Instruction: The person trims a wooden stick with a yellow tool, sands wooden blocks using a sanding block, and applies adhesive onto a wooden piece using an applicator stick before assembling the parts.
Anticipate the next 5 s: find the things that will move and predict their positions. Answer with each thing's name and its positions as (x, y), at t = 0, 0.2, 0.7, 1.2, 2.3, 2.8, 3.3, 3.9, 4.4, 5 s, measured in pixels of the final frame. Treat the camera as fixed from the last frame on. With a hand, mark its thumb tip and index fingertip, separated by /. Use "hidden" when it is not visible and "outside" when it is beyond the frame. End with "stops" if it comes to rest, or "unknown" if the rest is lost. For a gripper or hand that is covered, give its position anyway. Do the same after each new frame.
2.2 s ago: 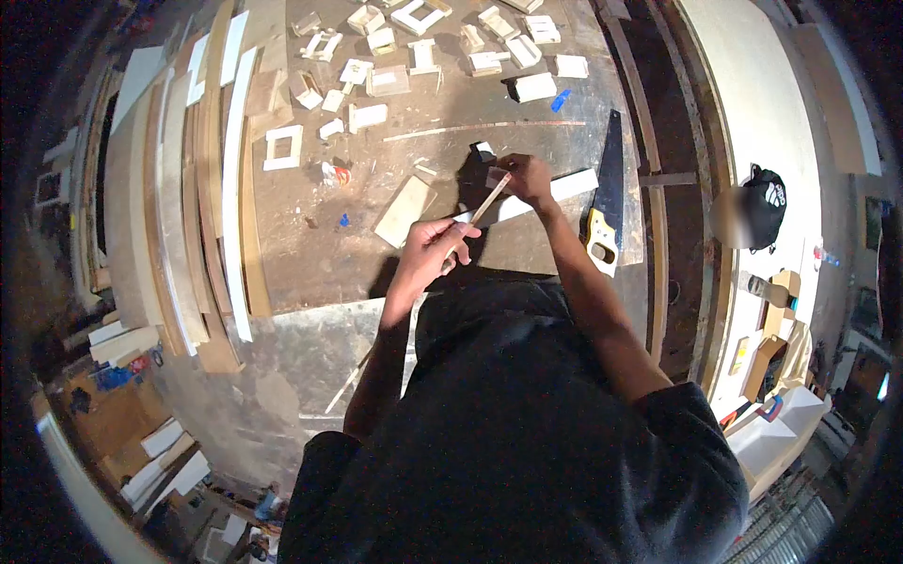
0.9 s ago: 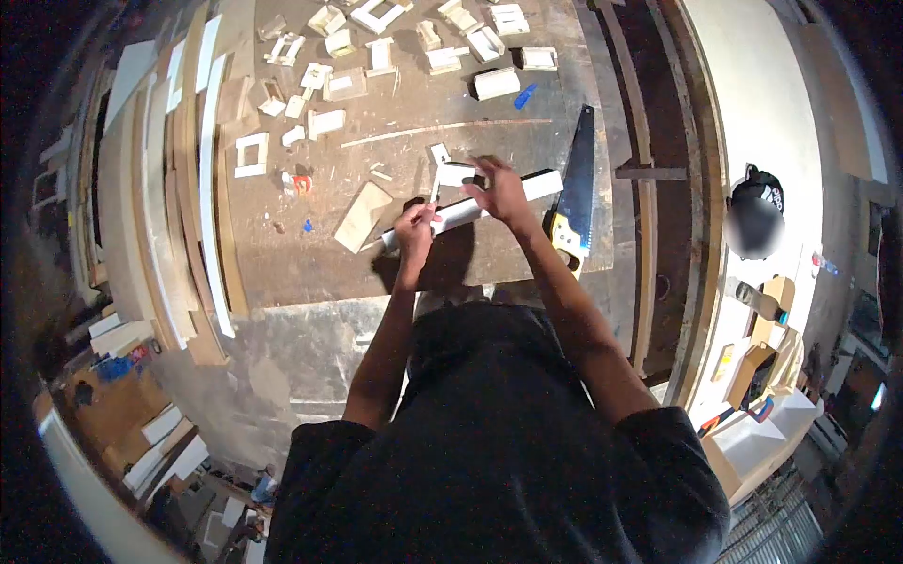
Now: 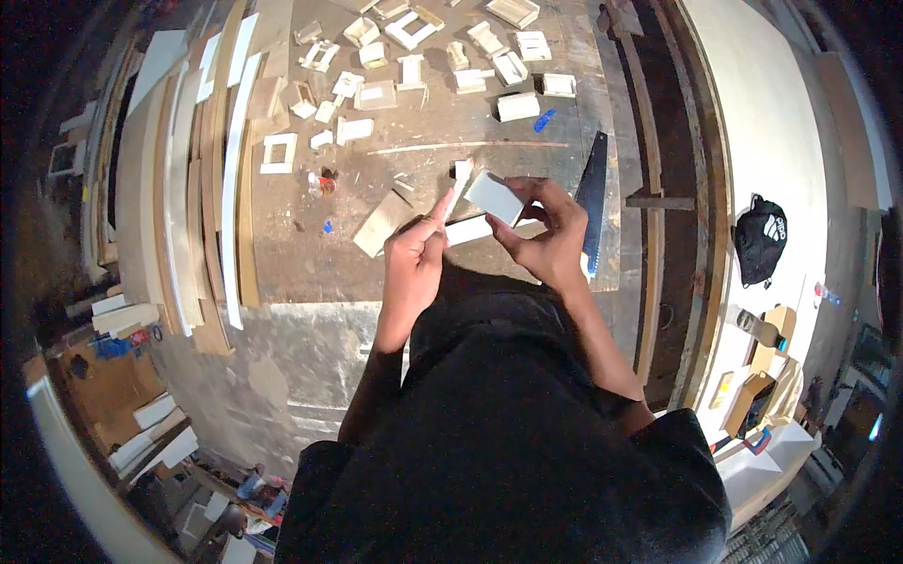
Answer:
long thin wooden stick: (453, 197) (461, 199) (467, 197) (471, 197) (388, 235) hidden hidden (462, 180) (378, 205) (358, 218)
small white-faced wooden box: (495, 197) (497, 200) (502, 201) (505, 202) (507, 217) hidden hidden (454, 231) (420, 262) (386, 329)
left hand: (435, 231)/(451, 192) (442, 236)/(461, 194) (444, 243)/(464, 199) (447, 244)/(465, 201) (387, 165)/(400, 157) unknown
right hand: (496, 219)/(511, 186) (495, 218)/(511, 183) (501, 223)/(517, 182) (503, 222)/(519, 181) (508, 236)/(519, 202) unknown

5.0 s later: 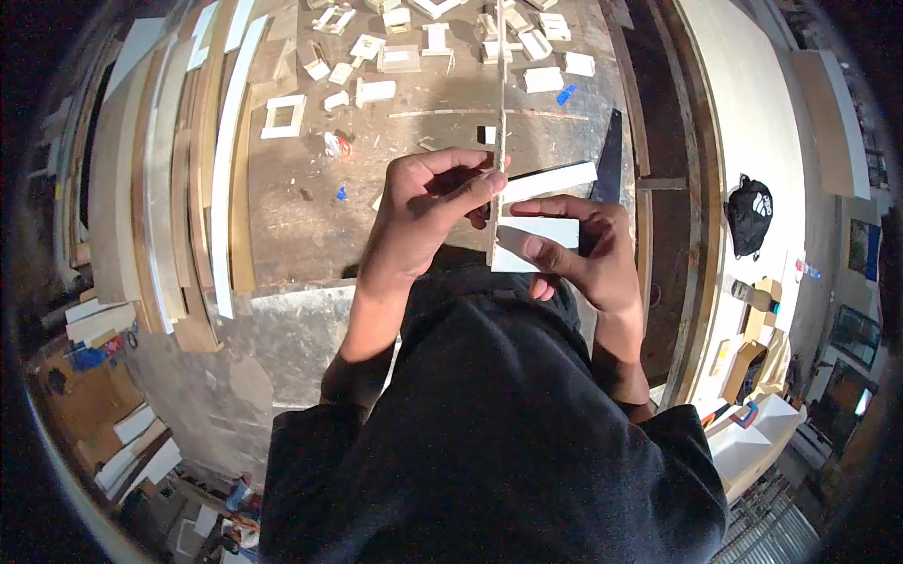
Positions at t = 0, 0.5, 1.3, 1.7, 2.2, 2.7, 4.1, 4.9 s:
long thin wooden stick: (501, 120) (524, 107) (570, 134) (545, 117) (448, 173) (449, 195) (600, 230) (597, 229)
small white-faced wooden box: (536, 244) (571, 214) (619, 112) (527, 186) (518, 151) stops
hand saw with yellow handle: (608, 176) (608, 176) (608, 176) (608, 176) (608, 176) (608, 176) (690, 215) (664, 201)
left hand: (503, 175)/(503, 173) (510, 223)/(510, 190) (435, 305)/(440, 270) (515, 142)/(514, 124) (434, 177)/(443, 184) (447, 189)/(448, 186) (632, 225)/(626, 220) (641, 216)/(636, 204)
right hand: (521, 241)/(519, 217) (576, 205)/(573, 185) (622, 61)/(598, 71) (532, 129)/(511, 139) (523, 139)/(529, 140) (560, 132)/(538, 144) (683, 229)/(683, 233) (653, 210)/(656, 212)

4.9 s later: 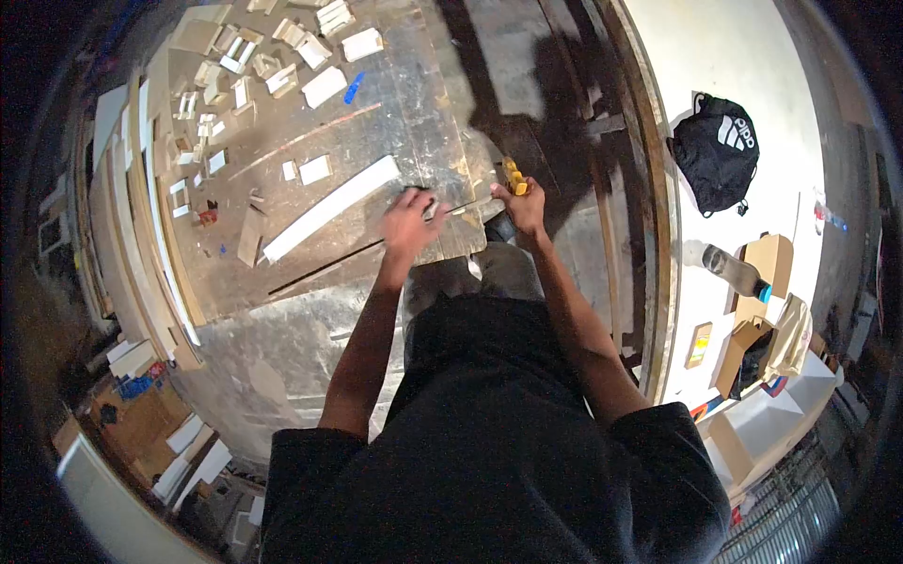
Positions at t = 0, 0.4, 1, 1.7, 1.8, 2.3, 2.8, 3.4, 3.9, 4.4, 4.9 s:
long thin wooden stick: (381, 243) (385, 230) (390, 225) (389, 226) (389, 225) (391, 224) (388, 226) (387, 228) stops
hand saw with yellow handle: (511, 169) (516, 171) (516, 177) (528, 175) (553, 191) (493, 227) stops
left hand: (444, 208)/(434, 194) (470, 209)/(465, 204) (464, 178)/(460, 172) (462, 178)/(449, 154) (459, 176)/(446, 151) (457, 172)/(444, 153) (453, 176)/(440, 155) (449, 179)/(437, 158) (440, 182)/(432, 161) (446, 173)/(448, 161) (452, 172)/(448, 156)
right hand: (494, 186)/(509, 184) (500, 184)/(514, 186) (501, 197)/(517, 191) (520, 184)/(526, 190) (553, 199)/(548, 214) (506, 278)/(504, 285) (490, 279)/(497, 287) stops

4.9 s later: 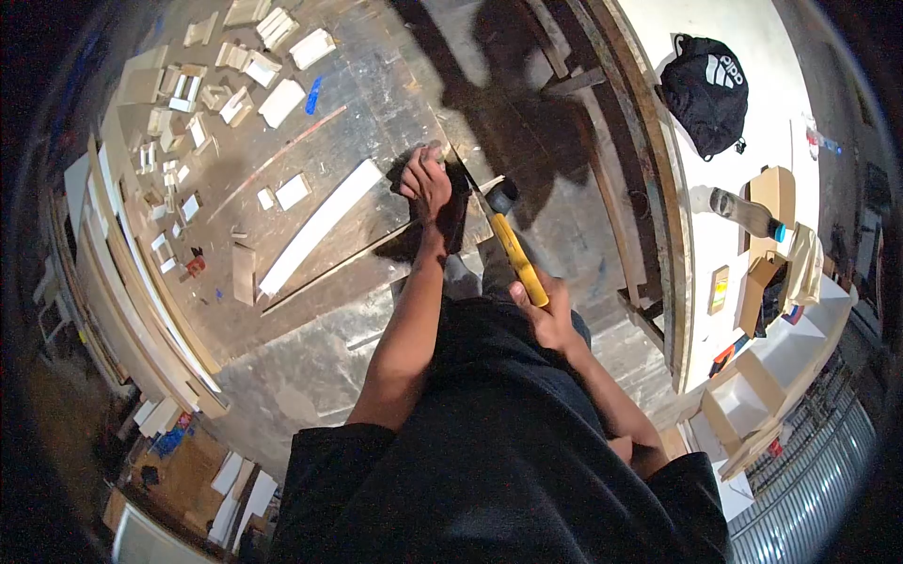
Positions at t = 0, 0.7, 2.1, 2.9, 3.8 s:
hand saw with yellow handle: (498, 226) (502, 222) (511, 190) (499, 228) (531, 201)
right hand: (511, 284)/(520, 285) (516, 284)/(526, 289) (514, 242)/(519, 252) (511, 291)/(514, 299) (523, 252)/(529, 263)

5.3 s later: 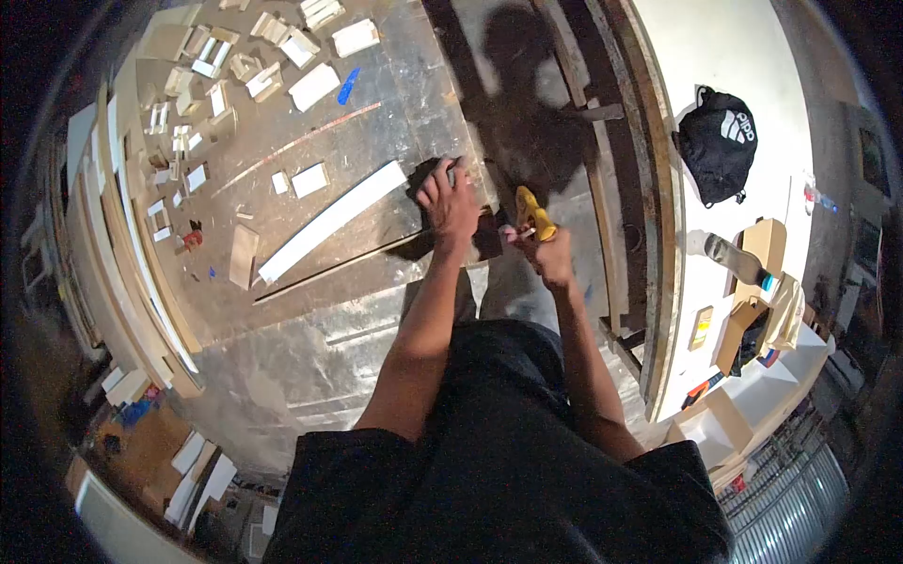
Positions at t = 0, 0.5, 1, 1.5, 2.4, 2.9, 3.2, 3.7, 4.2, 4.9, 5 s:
long thin wooden stick: (378, 251) (225, 344) stops
small white-faced wooden box: (309, 179) (309, 179) (309, 179) (309, 179) (309, 179) (310, 180) (311, 175) (222, 265) (215, 279) (215, 290) (214, 290)
hand saw with yellow handle: (525, 204) (496, 235) (481, 245) (439, 191) (365, 187) (309, 181) stops
short thin wooden strip: hidden (487, 267) (402, 275) (337, 302) (214, 291) (205, 294) (195, 288) (166, 289) (165, 299) (166, 307) (166, 307)
left hand: (464, 183)/(458, 162) (483, 258)/(482, 251) (383, 276)/(389, 258) (325, 319)/(320, 304) (215, 305)/(210, 300) (206, 307)/(201, 304) (200, 304)/(194, 303) (174, 308)/(167, 306) (169, 313)/(162, 303) stops
right hand: (512, 231)/(525, 232) (472, 279)/(492, 266) (476, 293)/(485, 277) (475, 273)/(471, 250) (394, 262)/(401, 247) (293, 204)/(285, 179) (287, 201)/(286, 180) (183, 315)/(175, 276) (178, 333)/(164, 297) (182, 347)/(162, 311) (181, 348)/(160, 312)

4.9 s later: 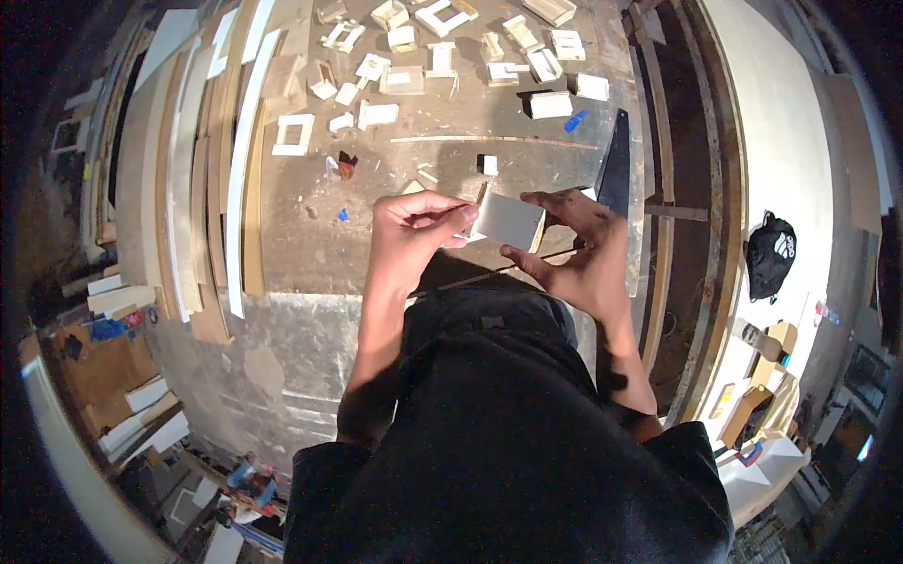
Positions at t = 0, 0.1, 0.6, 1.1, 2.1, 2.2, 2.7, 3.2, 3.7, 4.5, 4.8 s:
small white-faced wooden box: (509, 221) (510, 221) (506, 223) (507, 227) (512, 226) (515, 228) (517, 231) (520, 233) (523, 234) (490, 241) (502, 224)
short thin wooden strip: (480, 203) (479, 203) (476, 206) (476, 210) (480, 219) (481, 221) (481, 227) (483, 231) (485, 233) (451, 243) (435, 249)
left hand: (469, 212)/(469, 203) (467, 213)/(468, 205) (465, 216)/(467, 207) (466, 221)/(467, 214) (474, 225)/(475, 201) (475, 226)/(475, 202) (471, 229)/(477, 214) (476, 236)/(478, 201) (477, 237)/(481, 206) (449, 239)/(452, 233) (436, 240)/(438, 244)
right hand: (516, 253)/(531, 202) (516, 254)/(531, 202) (516, 256)/(529, 204) (519, 258)/(527, 207) (519, 257)/(528, 208) (519, 257)/(527, 210) (520, 261)/(524, 217) (517, 266)/(526, 220) (518, 270)/(527, 221) (484, 262)/(488, 233) (494, 238)/(498, 217)

